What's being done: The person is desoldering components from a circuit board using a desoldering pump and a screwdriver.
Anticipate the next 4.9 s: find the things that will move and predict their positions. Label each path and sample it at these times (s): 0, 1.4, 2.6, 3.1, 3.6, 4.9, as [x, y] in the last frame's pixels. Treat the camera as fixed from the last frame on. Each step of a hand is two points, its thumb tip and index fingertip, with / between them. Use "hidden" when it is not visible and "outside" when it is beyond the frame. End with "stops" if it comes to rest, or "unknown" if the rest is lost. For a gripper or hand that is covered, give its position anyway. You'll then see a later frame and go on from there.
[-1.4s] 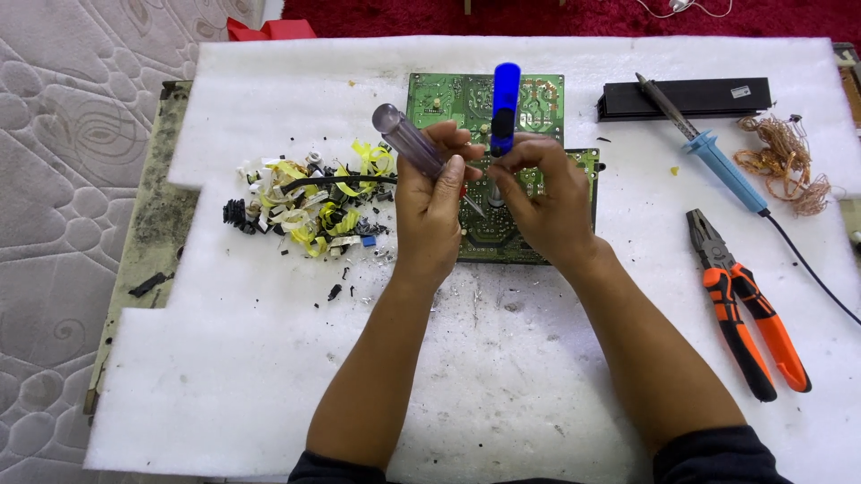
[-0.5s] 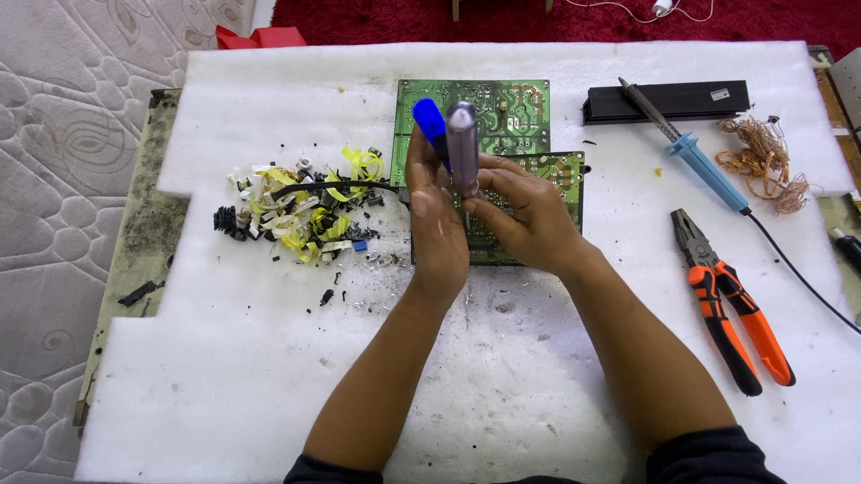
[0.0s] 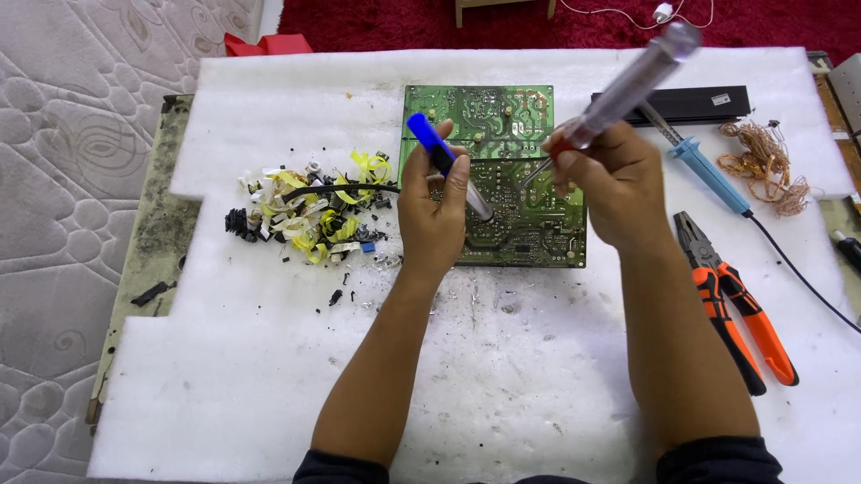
blue and silver desoldering pump: [448, 164] [439, 155] [440, 158] [405, 182] [371, 173] [447, 171]
clear-handled screwdriver with red collar: [592, 124] [576, 182] [584, 185] [582, 189] [575, 197] [579, 203]
left hand: [463, 162]/[448, 128] [454, 166]/[440, 126] [453, 164]/[453, 131] [347, 188]/[425, 187] [352, 153]/[354, 123] [460, 175]/[461, 145]
right hand: [561, 157]/[558, 142] [561, 177]/[574, 161] [572, 176]/[576, 172] [566, 183]/[571, 177] [555, 197]/[565, 180] [545, 198]/[562, 189]

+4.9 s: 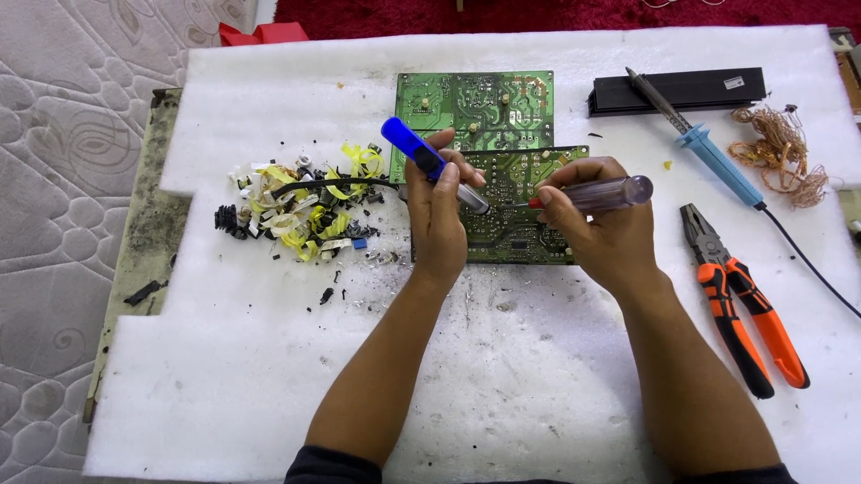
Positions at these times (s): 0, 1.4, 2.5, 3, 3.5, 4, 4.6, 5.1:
blue and silver desoldering pump: [435, 165] [511, 181] [374, 167] [406, 165] [447, 154] [393, 175] [371, 165] [395, 171]
left hand: [448, 169]/[450, 136] [524, 197]/[530, 157] [349, 148]/[370, 123] [385, 154]/[413, 127] [460, 163]/[473, 135] [326, 183]/[418, 187] [361, 148]/[370, 127] [383, 155]/[419, 156]

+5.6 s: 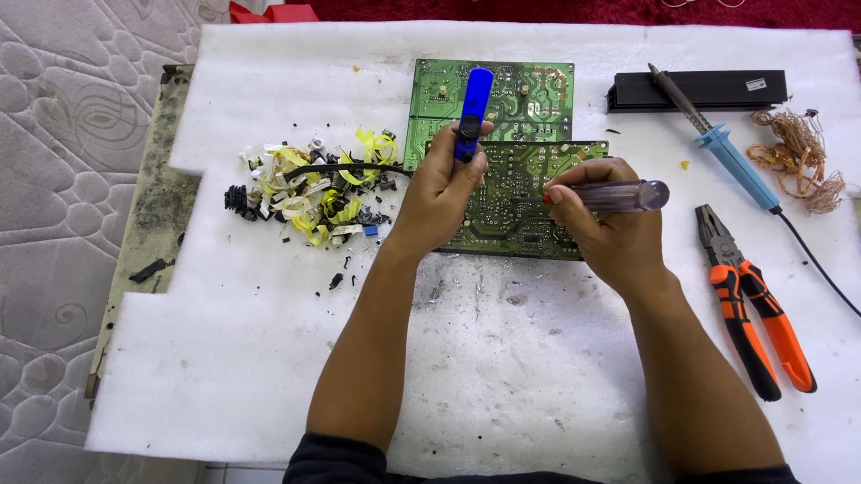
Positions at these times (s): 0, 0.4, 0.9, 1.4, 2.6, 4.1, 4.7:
blue and silver desoldering pump: [465, 140] [476, 141] [400, 165] [383, 151] [431, 139] [408, 138] [414, 133]
clear-handled screwdriver with red collar: [587, 196] [587, 197] [586, 197] [594, 190] [607, 167] [605, 161] [605, 151]
left hand: [480, 157]/[490, 130] [484, 158]/[497, 132] [342, 141]/[418, 185] [365, 131]/[386, 114] [443, 142]/[439, 108] [419, 140]/[406, 105] [424, 134]/[420, 102]
right hand: [551, 190]/[563, 182] [552, 190]/[564, 182] [549, 190]/[562, 185] [559, 186]/[568, 177] [595, 163]/[598, 150] [607, 158]/[599, 145] [610, 149]/[621, 133]

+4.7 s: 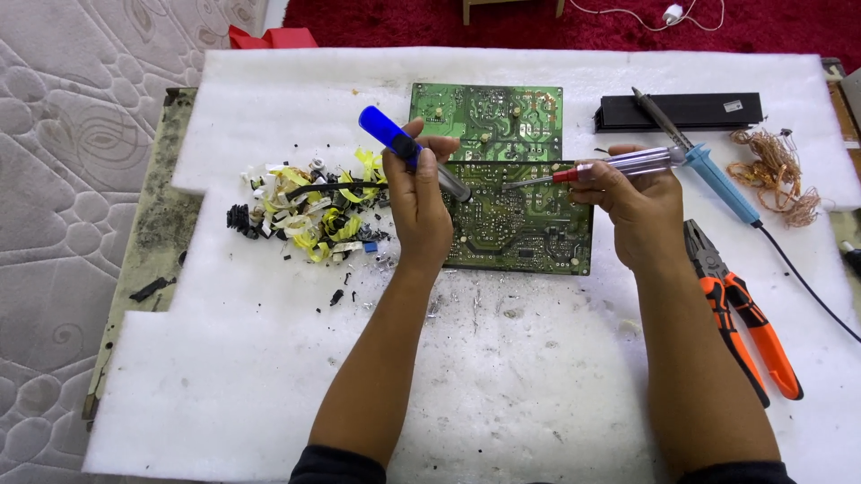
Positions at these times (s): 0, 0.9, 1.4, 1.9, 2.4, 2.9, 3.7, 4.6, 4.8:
blue and silver desoldering pump: [414, 155] [414, 152] [416, 148] [420, 152] [414, 158] [417, 158] [419, 164] [422, 168] [426, 168]
clear-handled screwdriver with red collar: [595, 169] [596, 170] [593, 173] [589, 173] [589, 172] [589, 174] [574, 195] [564, 210] [584, 184]
left hand: [424, 156]/[420, 126] [425, 156]/[423, 129] [424, 154]/[426, 128] [425, 155]/[428, 132] [422, 158]/[417, 132] [426, 158]/[422, 133] [433, 163]/[424, 137] [434, 166]/[425, 142] [439, 167]/[431, 142]
right hand: [599, 167]/[609, 153] [599, 166]/[609, 155] [594, 168]/[602, 160] [588, 171]/[598, 160] [591, 173]/[599, 160] [588, 173]/[597, 160] [556, 200]/[581, 182] [545, 220]/[565, 199] [566, 194]/[588, 175]

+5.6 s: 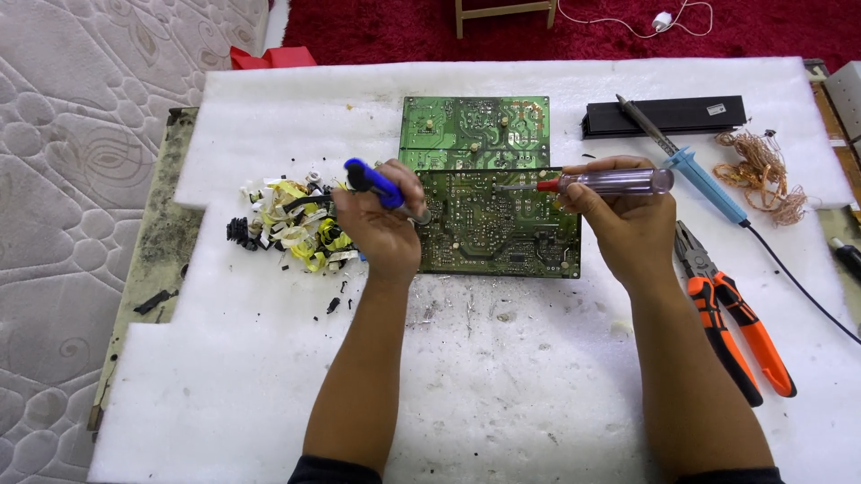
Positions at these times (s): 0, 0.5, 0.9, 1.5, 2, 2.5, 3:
blue and silver desoldering pump: [389, 194] [375, 183] [365, 175] [385, 170] [371, 167] stops
clear-handled screwdriver with red collar: [584, 184] [578, 187] [553, 191] [533, 202] stops
left hand: [332, 194]/[408, 200] [354, 155]/[354, 119] [354, 167]/[340, 134] [393, 168]/[385, 146] [378, 167]/[368, 144] stops
right hand: [570, 188]/[589, 171] [564, 193]/[582, 174] [545, 198]/[558, 180] [528, 207]/[538, 189] [526, 208]/[534, 190] [524, 208]/[532, 189] [532, 207]/[538, 188]

